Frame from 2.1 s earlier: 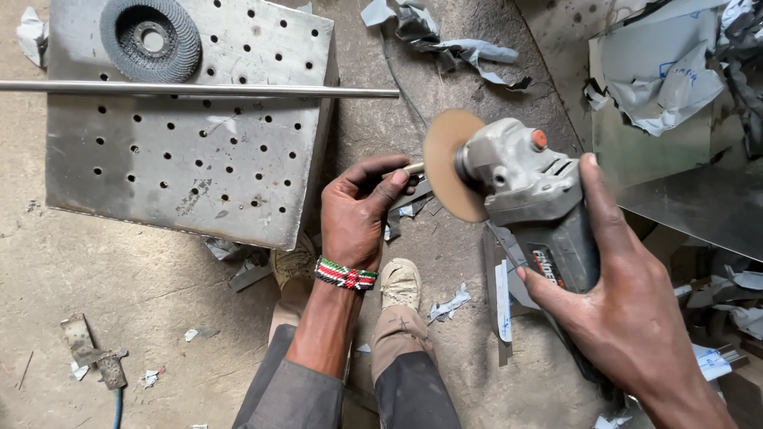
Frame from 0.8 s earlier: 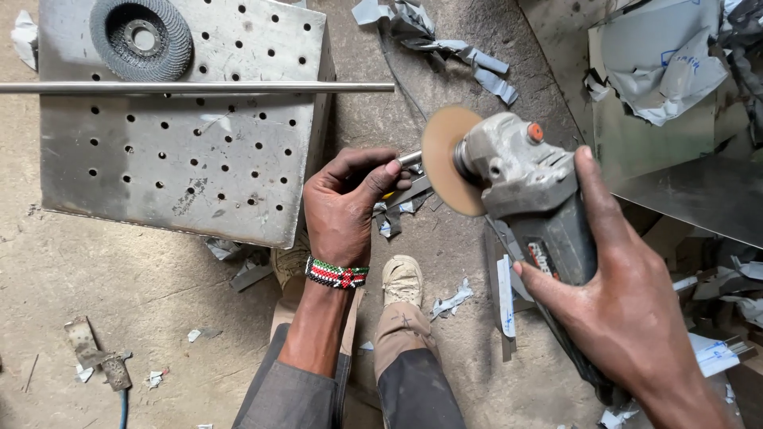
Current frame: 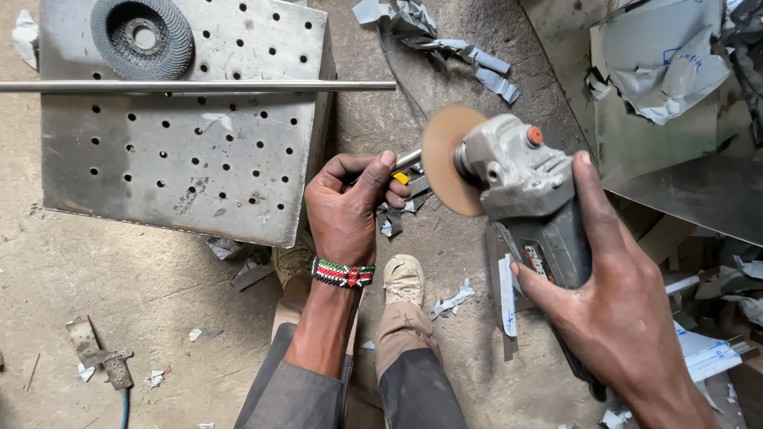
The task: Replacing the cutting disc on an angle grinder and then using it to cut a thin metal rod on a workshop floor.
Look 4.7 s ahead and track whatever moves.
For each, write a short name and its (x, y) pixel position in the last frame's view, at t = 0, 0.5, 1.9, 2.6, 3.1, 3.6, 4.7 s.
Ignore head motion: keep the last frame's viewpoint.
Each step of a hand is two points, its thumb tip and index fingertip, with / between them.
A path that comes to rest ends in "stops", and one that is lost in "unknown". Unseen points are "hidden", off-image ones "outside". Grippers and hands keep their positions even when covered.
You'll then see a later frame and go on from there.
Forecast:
angle grinder: (536, 214) (547, 209) (544, 180) (550, 168) (553, 195) (550, 198) (546, 221)
short metal tube: (401, 164) (413, 158) (423, 151) (432, 153) (428, 161) (420, 166) (401, 166)
left hand: (391, 156)/(384, 165) (402, 164)/(384, 177) (415, 160)/(417, 169) (429, 164)/(426, 162) (414, 162)/(424, 170) (407, 158)/(421, 167) (387, 155)/(404, 163)
right hand: (516, 273)/(586, 146) (524, 265)/(607, 145) (519, 232)/(592, 110) (521, 222)/(603, 94) (521, 242)/(600, 132) (525, 254)/(594, 123) (536, 286)/(590, 154)

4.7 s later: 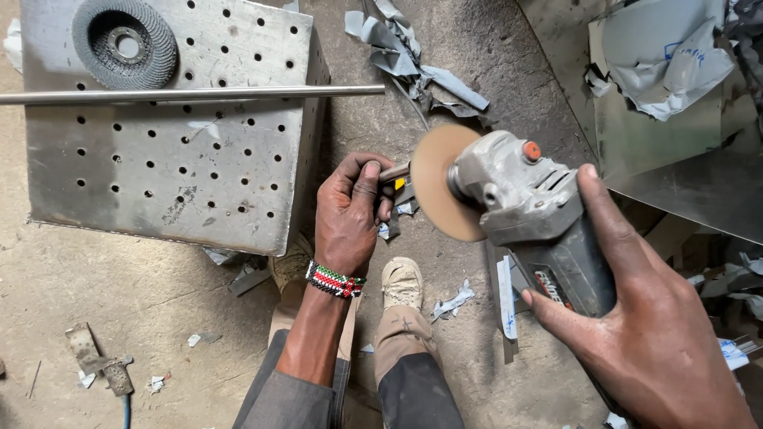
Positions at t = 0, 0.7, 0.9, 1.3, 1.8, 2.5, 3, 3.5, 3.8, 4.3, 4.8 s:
angle grinder: (540, 231) (543, 241) (547, 243) (542, 246) (539, 247) (539, 257) (534, 250) (538, 244) (547, 256) (557, 235) (549, 244)
left hand: (377, 163)/(394, 171) (370, 161)/(386, 170) (369, 161)/(386, 171) (372, 167)/(389, 172) (369, 167)/(385, 169) (367, 168)/(379, 166) (369, 171)/(380, 166) (373, 173)/(381, 167) (368, 175)/(377, 153) (377, 182)/(384, 161) (379, 182)/(386, 165)
right hand: (530, 299)/(585, 162) (548, 321)/(583, 177) (556, 322)/(587, 178) (551, 326)/(581, 180) (547, 329)/(578, 185) (559, 338)/(573, 199) (543, 331)/(574, 188) (544, 327)/(584, 182) (550, 336)/(588, 196) (557, 312)/(603, 173) (558, 320)/(591, 180)

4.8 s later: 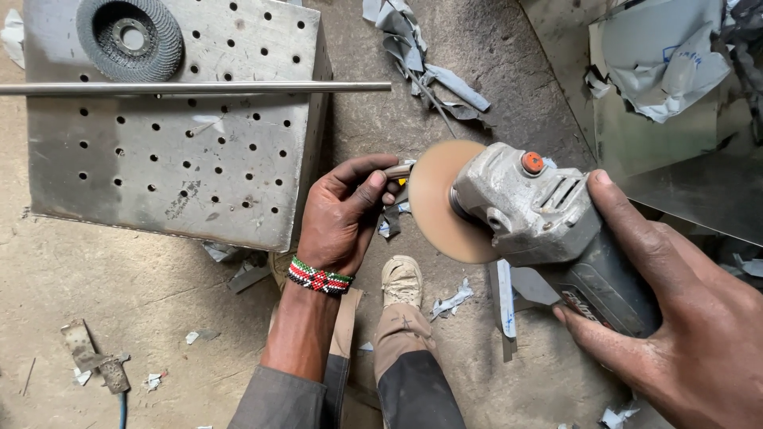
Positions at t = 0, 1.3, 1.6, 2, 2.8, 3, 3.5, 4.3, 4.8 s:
angle grinder: (558, 238) (561, 247) (553, 248) (563, 245) (554, 250) (562, 250) (556, 255) (552, 244) (569, 240)
left hand: (386, 178)/(392, 161) (382, 178)/(389, 160) (386, 181)/(390, 164) (386, 182)/(377, 163) (381, 181)/(376, 165) (381, 180)/(376, 164) (381, 179)/(375, 163) (382, 181)/(376, 162) (384, 173)/(392, 160)
right hand: (565, 314)/(602, 175) (572, 322)/(599, 186) (564, 326)/(593, 184) (572, 322)/(603, 183) (571, 327)/(594, 188) (576, 325)/(603, 185) (571, 331)/(595, 197) (566, 315)/(592, 181) (582, 319)/(607, 177)

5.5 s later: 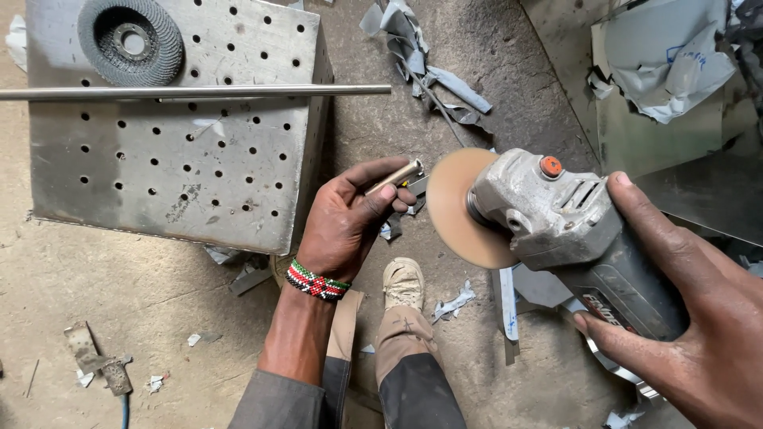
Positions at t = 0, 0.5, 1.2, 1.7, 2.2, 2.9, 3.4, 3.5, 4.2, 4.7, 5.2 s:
angle grinder: (578, 238) (583, 235) (570, 249) (567, 253) (562, 252) (568, 249) (566, 256) (561, 252) (567, 241) (553, 258) (558, 266)
short metal tube: (393, 179) (400, 178) (406, 187) (404, 188) (404, 187) (404, 188) (403, 190) (402, 189) (408, 173) (424, 172) (430, 174)
left hand: (395, 190)/(404, 161) (393, 179)/(408, 167) (396, 187)/(407, 178) (393, 184)/(406, 180) (393, 182)/(408, 180) (393, 180)/(409, 181) (392, 181)/(407, 181) (392, 180)/(408, 182) (411, 178)/(401, 168) (427, 175)/(419, 170) (430, 166)/(425, 168)
right hand: (583, 323)/(618, 174) (580, 318)/(620, 169) (588, 329)/(603, 183) (587, 333)/(599, 189) (584, 333)/(596, 184) (585, 331)/(602, 185) (589, 340)/(598, 191) (583, 332)/(598, 184) (551, 261)/(591, 186) (557, 280)/(587, 225) (561, 289)/(592, 231)

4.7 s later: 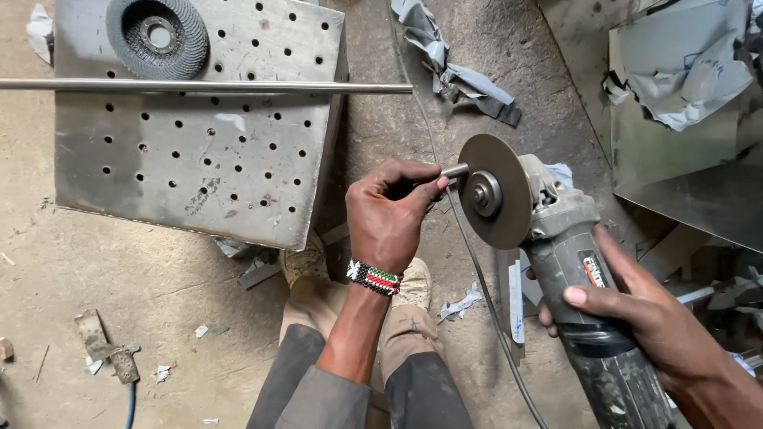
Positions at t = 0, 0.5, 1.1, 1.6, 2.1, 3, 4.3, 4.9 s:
angle grinder: (566, 265) (571, 273) (564, 274) (572, 275) (571, 270) (576, 252) (572, 242) (584, 236)
short metal tube: (444, 175) (449, 177) (450, 175) (440, 169) (448, 168) (439, 169) (427, 159) (409, 180)
left hand: (446, 178)/(439, 172) (450, 169)/(444, 171) (451, 173)/(445, 171) (439, 169)/(430, 164) (448, 170)/(437, 165) (443, 171)/(431, 168) (414, 147)/(398, 171) (405, 164)/(410, 175)
right hand: (571, 286)/(601, 233) (574, 295)/(605, 239) (560, 290)/(582, 227) (574, 290)/(604, 221) (553, 280)/(597, 202) (551, 267)/(611, 173) (549, 272)/(610, 167) (559, 260)/(626, 167)

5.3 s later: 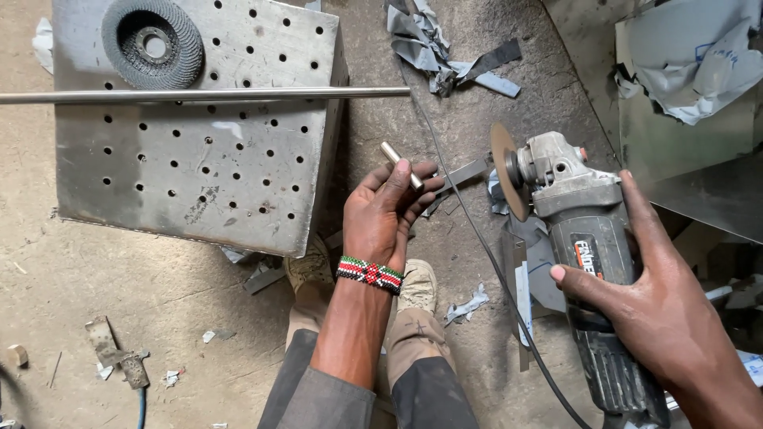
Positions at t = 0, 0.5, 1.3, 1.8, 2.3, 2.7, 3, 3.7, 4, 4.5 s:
angle grinder: (584, 236) (597, 237) (600, 235) (605, 239) (574, 217) (584, 215) (565, 206) (574, 206) (580, 212) (574, 198)
short metal tube: (402, 166) (434, 160) (444, 170) (442, 168) (430, 170) (432, 162) (426, 172) (439, 161) (441, 157) (438, 164)
left hand: (406, 164)/(406, 166) (437, 173)/(435, 154) (442, 181)/(441, 163) (438, 180)/(443, 166) (438, 175)/(435, 160) (436, 171)/(429, 158) (437, 170)/(434, 158) (440, 168)/(439, 160) (433, 163)/(439, 162) (430, 164)/(437, 165)
right hand: (556, 263)/(627, 164) (572, 271)/(637, 154) (581, 284)/(649, 144) (596, 299)/(654, 157) (572, 292)/(622, 148) (570, 279)/(639, 139) (556, 270)/(612, 133) (557, 264)/(624, 131) (560, 268)/(629, 140) (550, 256)/(625, 119)

